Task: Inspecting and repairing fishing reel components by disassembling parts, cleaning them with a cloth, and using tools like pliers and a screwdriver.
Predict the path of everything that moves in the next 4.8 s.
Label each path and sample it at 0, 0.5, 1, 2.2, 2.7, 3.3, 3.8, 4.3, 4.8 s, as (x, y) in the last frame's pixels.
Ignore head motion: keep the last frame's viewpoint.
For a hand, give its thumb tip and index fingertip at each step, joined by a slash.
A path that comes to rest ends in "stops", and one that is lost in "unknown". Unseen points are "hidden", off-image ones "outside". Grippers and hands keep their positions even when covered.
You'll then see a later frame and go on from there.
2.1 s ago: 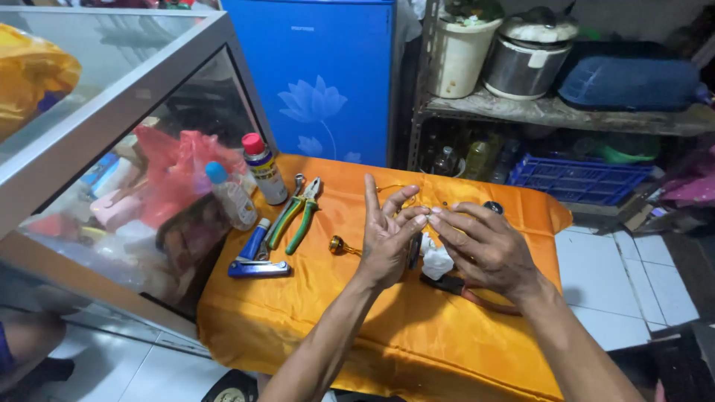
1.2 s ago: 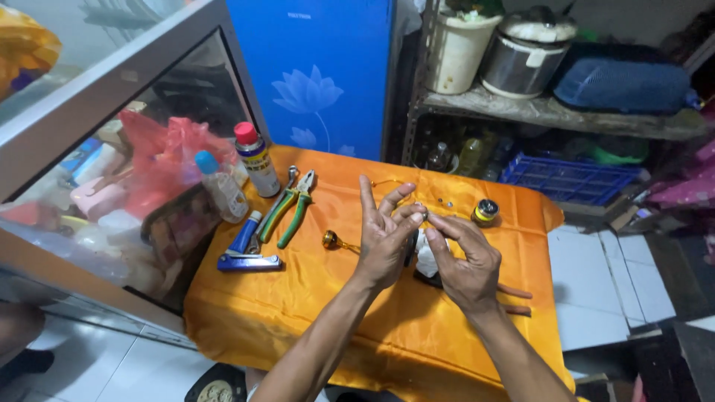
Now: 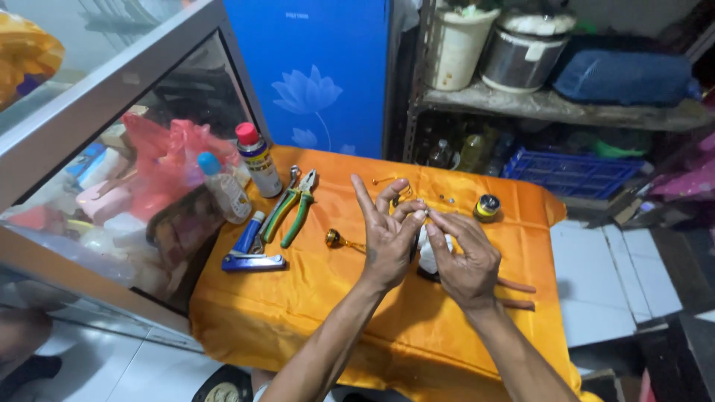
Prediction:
left hand: (423, 214)/(351, 178) (422, 217)/(355, 179) (417, 217)/(361, 182) (412, 219)/(370, 186) (417, 222)/(362, 185) (407, 225)/(369, 190) (412, 224)/(354, 185) (415, 226)/(341, 185) (425, 250)/(332, 209)

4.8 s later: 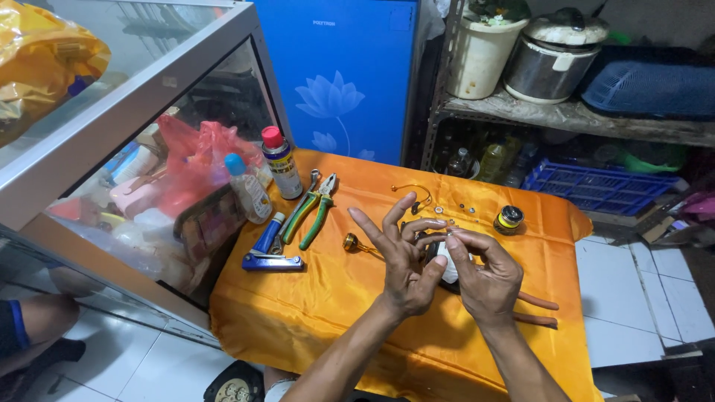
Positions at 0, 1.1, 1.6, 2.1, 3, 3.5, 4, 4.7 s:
left hand: (447, 257)/(354, 211) (414, 246)/(375, 193) (443, 236)/(447, 233) (444, 240)/(445, 242) (445, 244)/(453, 250) (448, 244)/(455, 250) (446, 243)/(455, 244) (450, 246)/(459, 251)
right hand: (450, 238)/(456, 232) (447, 240)/(460, 229) (448, 243)/(466, 222) (452, 243)/(459, 215) (442, 246)/(442, 236) (444, 246)/(446, 240) (449, 242)/(444, 231) (447, 252)/(454, 238)

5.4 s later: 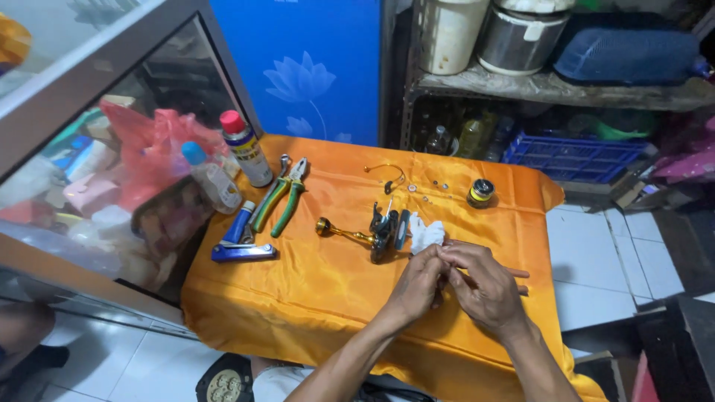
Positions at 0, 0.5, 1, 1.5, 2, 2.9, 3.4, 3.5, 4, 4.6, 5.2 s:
small metal reel bearing: hidden hidden (448, 264) (450, 260) (451, 259) (452, 266) (450, 269) (448, 269) (450, 269) (462, 271) (454, 273)
left hand: (442, 260)/(445, 271) (443, 270)/(448, 273) (443, 264)/(449, 267) (448, 263)/(447, 267) (448, 262)/(450, 266) (449, 267)/(451, 267) (447, 275)/(447, 275) (445, 272)/(445, 275) (445, 271)/(445, 275) (457, 276)/(456, 272) (449, 275)/(449, 274)
right hand: (450, 272)/(443, 254) (445, 271)/(439, 261) (447, 267)/(445, 252) (454, 271)/(458, 262) (455, 270)/(458, 262) (455, 294)/(457, 267) (456, 293)/(452, 276) (456, 292)/(452, 277) (461, 294)/(453, 276) (461, 316)/(462, 276) (474, 309)/(456, 277)

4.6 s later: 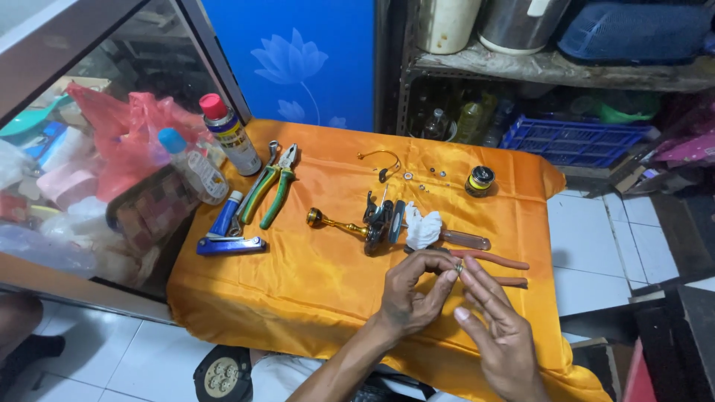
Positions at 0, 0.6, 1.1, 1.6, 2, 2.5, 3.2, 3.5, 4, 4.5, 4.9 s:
small metal reel bearing: (459, 267) (451, 269) (453, 268) (452, 266) (456, 272) (451, 275) (452, 268) (451, 268) (446, 263) stops
left hand: (454, 273)/(453, 269) (445, 272)/(445, 270) (451, 271)/(448, 272) (449, 272)/(446, 272) (450, 279)/(451, 274) (447, 280)/(446, 280) (448, 275)/(448, 270) (446, 273)/(449, 271) (439, 264)/(442, 265) stops
right hand: (457, 314)/(459, 272) (471, 307)/(453, 273) (459, 300)/(457, 274) (462, 297)/(457, 275) (470, 312)/(458, 277) (470, 302)/(458, 283) (466, 302)/(456, 278) (452, 326)/(452, 275) (448, 280)/(449, 259) (448, 279)/(446, 260) (444, 277)/(441, 258)

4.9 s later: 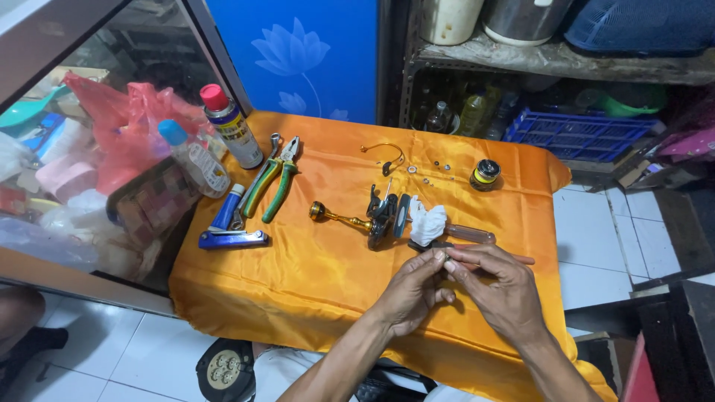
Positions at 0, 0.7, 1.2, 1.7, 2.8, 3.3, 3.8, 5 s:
small metal reel bearing: (446, 257) (447, 256) (446, 255) (443, 251) (460, 261) (456, 264) (458, 272) (445, 265)
left hand: (444, 256)/(458, 258) (444, 259)/(442, 259) (444, 261)/(448, 260) (438, 253)/(441, 254) (456, 266)/(455, 264) (454, 270)/(451, 267) (455, 276)/(453, 272) (443, 271)/(442, 267)
right hand: (448, 270)/(445, 251) (452, 262)/(447, 251) (451, 266)/(448, 251) (466, 265)/(446, 251) (465, 312)/(463, 266) (472, 294)/(460, 273) (468, 321)/(462, 277) (451, 321)/(447, 272)

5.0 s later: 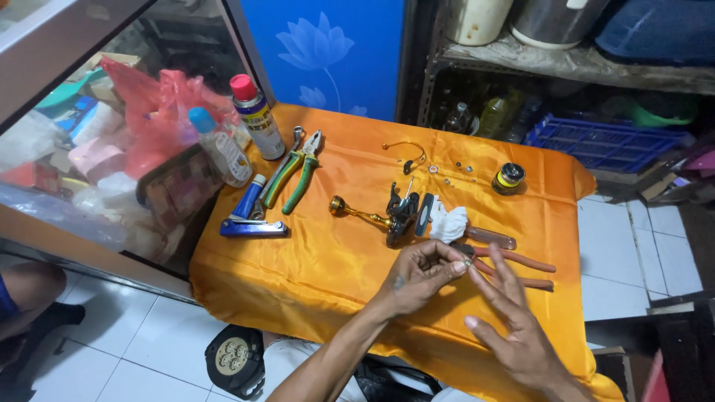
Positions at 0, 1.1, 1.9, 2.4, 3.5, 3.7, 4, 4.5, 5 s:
small metal reel bearing: (467, 264) (462, 263) (467, 264) (466, 261) (468, 265) (470, 266) (456, 256) (450, 253) hidden
crumpled white cloth: (447, 223) (447, 223) (447, 223) (447, 223) (447, 223) (447, 223) (447, 223) (481, 238) (457, 276)
left hand: (464, 270)/(463, 266) (460, 269)/(457, 266) (462, 268)/(460, 266) (463, 265)/(461, 263) (461, 269)/(462, 265) (464, 271)/(463, 266) (450, 254)/(451, 254) (444, 254)/(443, 253) (443, 250)/(445, 251)
right hand: (469, 320)/(468, 271) (472, 296)/(467, 265) (479, 292)/(471, 271) (477, 292)/(481, 265) (475, 269)/(473, 266) (477, 262)/(472, 264) (463, 229)/(469, 209) (474, 256)/(494, 268) (452, 285)/(455, 271)

